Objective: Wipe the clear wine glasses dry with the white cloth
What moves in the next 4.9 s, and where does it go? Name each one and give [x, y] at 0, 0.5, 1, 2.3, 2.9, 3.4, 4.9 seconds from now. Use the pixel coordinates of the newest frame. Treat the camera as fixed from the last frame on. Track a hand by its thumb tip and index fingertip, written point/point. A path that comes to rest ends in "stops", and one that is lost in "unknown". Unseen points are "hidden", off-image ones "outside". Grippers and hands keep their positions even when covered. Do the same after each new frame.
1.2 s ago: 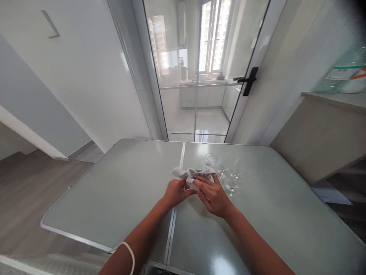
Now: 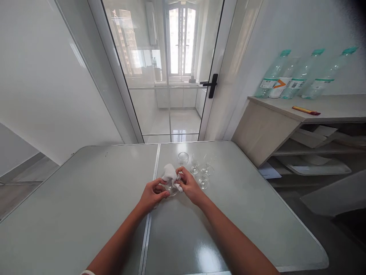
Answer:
clear wine glass: [169, 184] [171, 188] [168, 182] [166, 181] [167, 187] [173, 176] [170, 182]
white cloth: [170, 175] [178, 189] [175, 177] [173, 175] [174, 184] [174, 169] [176, 179]
left hand: [170, 192]/[166, 187] [172, 198]/[169, 183] [170, 191]/[165, 180] [168, 188]/[163, 178] [170, 192]/[167, 181] [165, 182]/[169, 185] [165, 187]/[163, 180]
right hand: [174, 182]/[175, 175] [173, 184]/[174, 187] [172, 180]/[172, 169] [174, 180]/[174, 166] [174, 190]/[167, 176] [176, 187]/[165, 176] [178, 175]/[172, 174]

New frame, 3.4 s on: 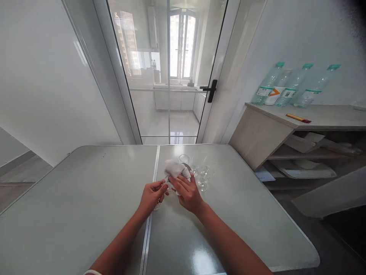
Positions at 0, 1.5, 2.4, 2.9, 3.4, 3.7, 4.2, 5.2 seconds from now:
clear wine glass: [173, 177] [171, 184] [165, 186] [162, 184] [161, 186] [160, 181] [155, 180] [163, 186]
white cloth: [176, 170] [177, 181] [169, 193] [170, 191] [165, 195] [172, 184] [173, 182] [174, 188]
left hand: [166, 183]/[169, 186] [165, 189]/[163, 181] [165, 185]/[163, 170] [164, 184]/[159, 171] [161, 186]/[160, 171] [162, 186]/[158, 170] [158, 188]/[149, 172] [167, 192]/[161, 176]
right hand: [177, 188]/[167, 178] [180, 176]/[173, 176] [169, 189]/[165, 192] [166, 194]/[169, 195] [165, 197]/[164, 195] [173, 189]/[169, 186] [180, 174]/[170, 176] [175, 190]/[168, 187]

